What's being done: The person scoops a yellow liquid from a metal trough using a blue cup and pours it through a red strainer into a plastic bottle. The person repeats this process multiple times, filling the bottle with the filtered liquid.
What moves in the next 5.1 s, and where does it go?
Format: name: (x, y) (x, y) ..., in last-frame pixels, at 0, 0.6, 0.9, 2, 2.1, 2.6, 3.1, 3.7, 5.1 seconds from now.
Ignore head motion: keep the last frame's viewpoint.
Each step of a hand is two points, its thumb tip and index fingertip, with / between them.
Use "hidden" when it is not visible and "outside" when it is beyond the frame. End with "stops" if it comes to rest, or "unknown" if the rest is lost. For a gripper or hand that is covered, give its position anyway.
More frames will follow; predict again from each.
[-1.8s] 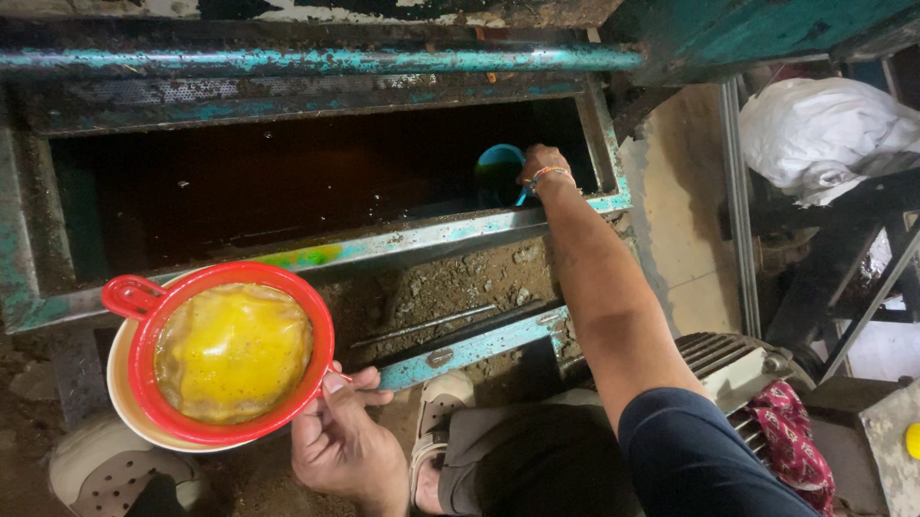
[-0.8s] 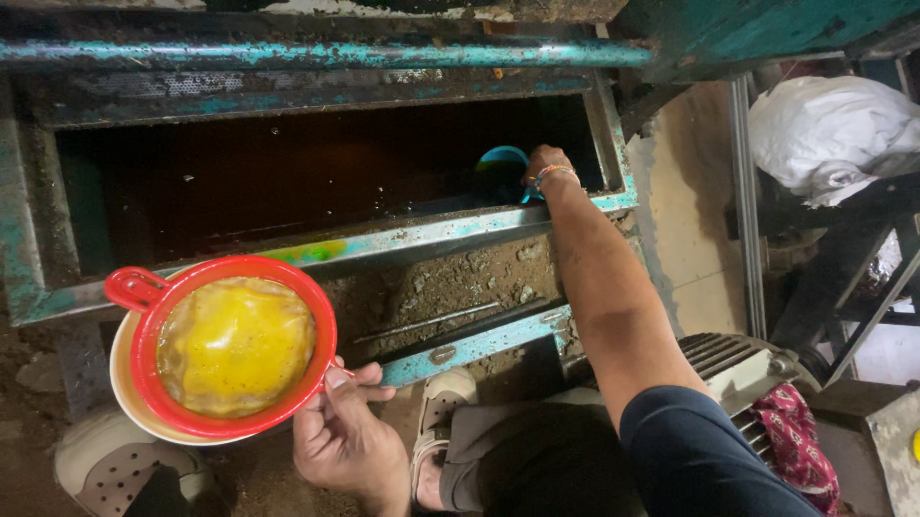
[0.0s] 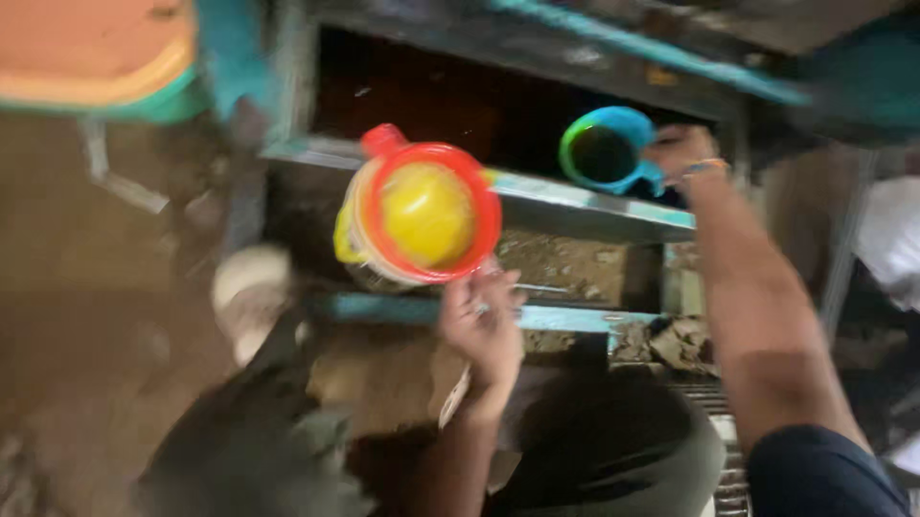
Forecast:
blue plastic cup: (608, 149) (561, 118) (566, 107) (572, 137) (573, 134) (564, 135) (555, 137) (537, 146) (487, 159)
red plastic strainer: (430, 213) (456, 216) (465, 215) stops
left hand: (494, 273)/(491, 259) (506, 273)/(507, 272) (510, 272)/(512, 280) (511, 274)/(516, 268) (510, 274)/(514, 268) (514, 273)/(516, 266) (514, 273)/(516, 268) (517, 272)/(518, 268) (511, 273)/(512, 263)
right hand: (648, 153)/(657, 142) (602, 136)/(604, 124) (614, 126)/(617, 111) (634, 109)/(628, 61) (633, 105)/(628, 53) (624, 105)/(614, 54) (613, 110)/(603, 59) (590, 118)/(573, 66) (541, 165)/(519, 117)

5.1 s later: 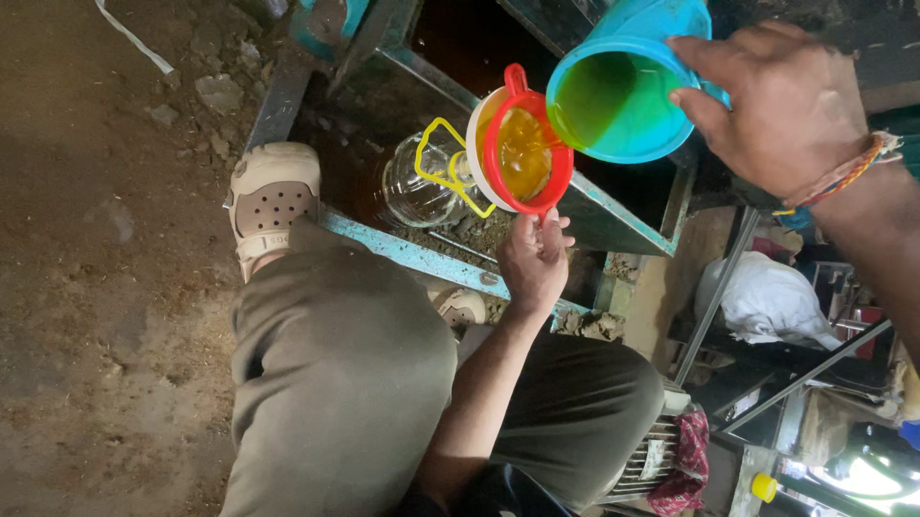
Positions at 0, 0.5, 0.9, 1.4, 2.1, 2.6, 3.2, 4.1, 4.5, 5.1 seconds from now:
blue plastic cup: (630, 83) (621, 79) (626, 70) (639, 70) (650, 100) (642, 104) (642, 141) (608, 175) stops
red plastic strainer: (528, 152) (529, 153) (528, 153) (528, 153) (530, 154) (528, 154) (506, 142) (519, 139) stops
left hand: (556, 214)/(555, 207) (556, 214)/(556, 207) (555, 214)/(556, 208) (557, 214)/(559, 210) (559, 215)/(560, 207) (559, 218)/(560, 210) (548, 215)/(547, 198) (562, 201)/(557, 189) stops
right hand: (679, 100)/(684, 50) (654, 138)/(646, 85) (649, 174)/(621, 120) (667, 165)/(636, 113) (721, 93)/(727, 53) (714, 99)/(717, 61) (670, 150)/(686, 143) (631, 182)/(633, 180) stops

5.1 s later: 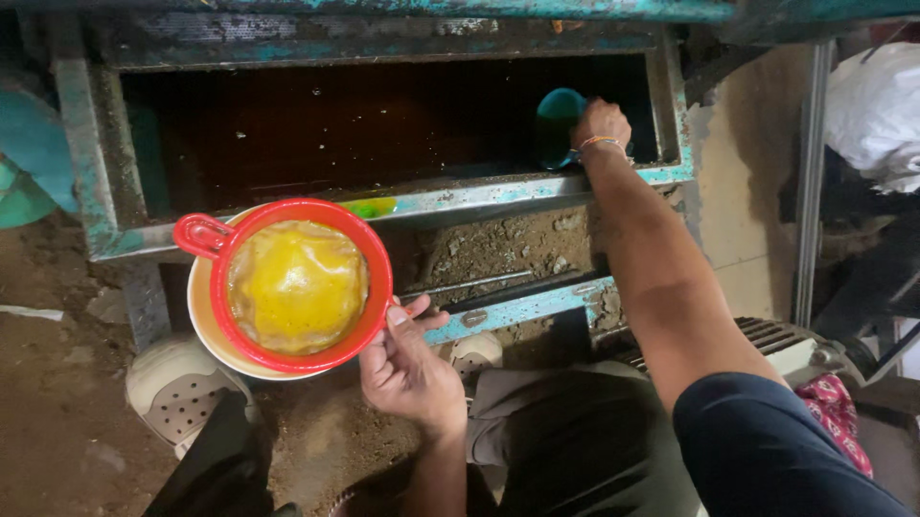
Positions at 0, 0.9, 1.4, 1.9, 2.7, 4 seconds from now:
blue plastic cup: (562, 126) (551, 138) (551, 138) (534, 133) (438, 100) (404, 147)
red plastic strainer: (300, 286) (302, 284) (302, 280) (304, 273) (330, 263) (346, 256)
left hand: (399, 312)/(390, 296) (399, 309)/(391, 293) (398, 308)/(391, 292) (395, 311)/(388, 293) (404, 311)/(402, 297) (412, 309)/(415, 297)
right hand: (584, 126)/(592, 115) (577, 138)/(588, 125) (576, 140)/(590, 126) (567, 125)/(573, 113) (490, 103)/(490, 85) (440, 92)/(388, 34)

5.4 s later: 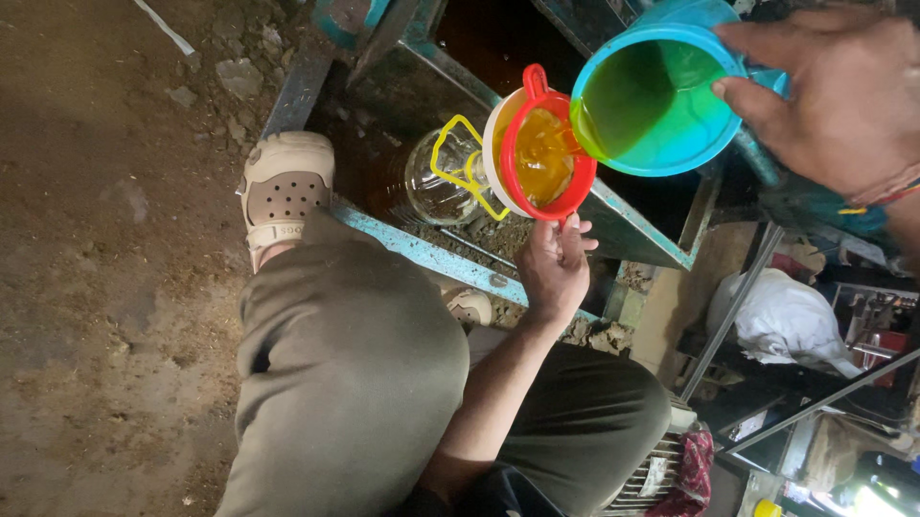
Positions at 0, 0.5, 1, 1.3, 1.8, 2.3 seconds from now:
right hand: (723, 90)/(736, 39) (712, 108)/(719, 53) (700, 131)/(693, 70) (695, 143)/(680, 97) (669, 198)/(640, 134) (679, 194)/(648, 130)

